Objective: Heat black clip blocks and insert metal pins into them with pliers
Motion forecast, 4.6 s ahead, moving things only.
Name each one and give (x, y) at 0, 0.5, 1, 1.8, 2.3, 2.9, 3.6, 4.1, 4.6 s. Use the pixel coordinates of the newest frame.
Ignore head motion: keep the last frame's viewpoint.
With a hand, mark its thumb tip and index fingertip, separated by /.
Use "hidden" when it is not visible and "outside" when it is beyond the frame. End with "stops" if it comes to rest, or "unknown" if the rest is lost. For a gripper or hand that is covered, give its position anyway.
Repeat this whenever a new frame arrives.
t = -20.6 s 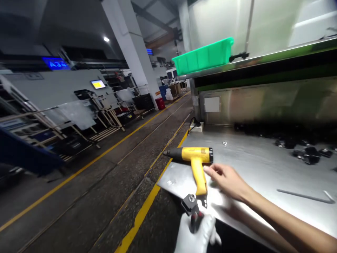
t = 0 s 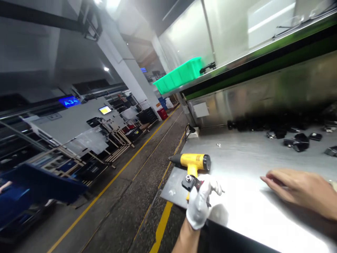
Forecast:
black clip block: (189, 182) (216, 174) (238, 168) (242, 180) (247, 183) (248, 184) (239, 162) (244, 174) (250, 185)
red-handled pliers: (199, 188) hidden hidden hidden hidden hidden (247, 176) (250, 192) (248, 200)
thin metal rod tool: hidden (287, 182) (290, 179) (291, 169) (297, 163) (298, 173) (303, 165) (300, 171) (295, 185)

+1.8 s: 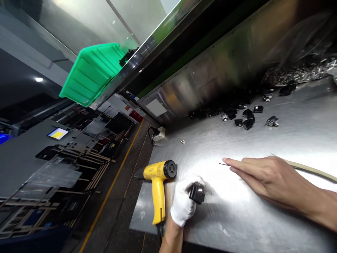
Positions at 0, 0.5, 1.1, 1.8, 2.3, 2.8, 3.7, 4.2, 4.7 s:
black clip block: (197, 193) (201, 196) (203, 197) (193, 170) (201, 181) (208, 191) (214, 194) (221, 231) (220, 232)
red-handled pliers: hidden hidden hidden (202, 186) (207, 204) (205, 215) (210, 218) outside outside
thin metal rod tool: (237, 167) (241, 158) (235, 186) (240, 169) (241, 175) (241, 187) (244, 191) (244, 215) (242, 217)
left hand: (199, 187)/(204, 189) (205, 190)/(206, 191) (207, 189)/(208, 192) (196, 181)/(213, 198) (201, 192)/(215, 221) (209, 200)/(213, 230) (215, 205)/(218, 239) (219, 247)/outside (221, 251)/outside
right hand: (238, 171)/(224, 162) (244, 162)/(236, 156) (246, 194)/(230, 184) (246, 174)/(237, 168) (241, 176)/(236, 178) (251, 190)/(243, 194) (247, 192)/(243, 196) (247, 220)/(247, 226) (245, 221)/(243, 226)

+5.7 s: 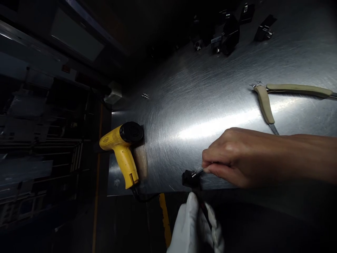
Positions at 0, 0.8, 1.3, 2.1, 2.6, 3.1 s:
black clip block: (190, 179) (188, 171) (193, 172) (195, 176) (195, 175) (195, 172)
red-handled pliers: (203, 207) (204, 196) (200, 198) (201, 202) (202, 201) (203, 199)
thin metal rod tool: (209, 166) (205, 162) (210, 160) (215, 160) (212, 159) (211, 156)
left hand: (190, 196)/(208, 215) (188, 182)/(214, 204) (193, 186)/(209, 203) (190, 184)/(208, 220) (193, 185)/(210, 222) (192, 184)/(211, 222)
right hand: (211, 169)/(217, 175) (208, 165)/(209, 172) (215, 164)/(226, 171) (214, 165)/(219, 171) (211, 163)/(216, 168) (207, 165)/(214, 167)

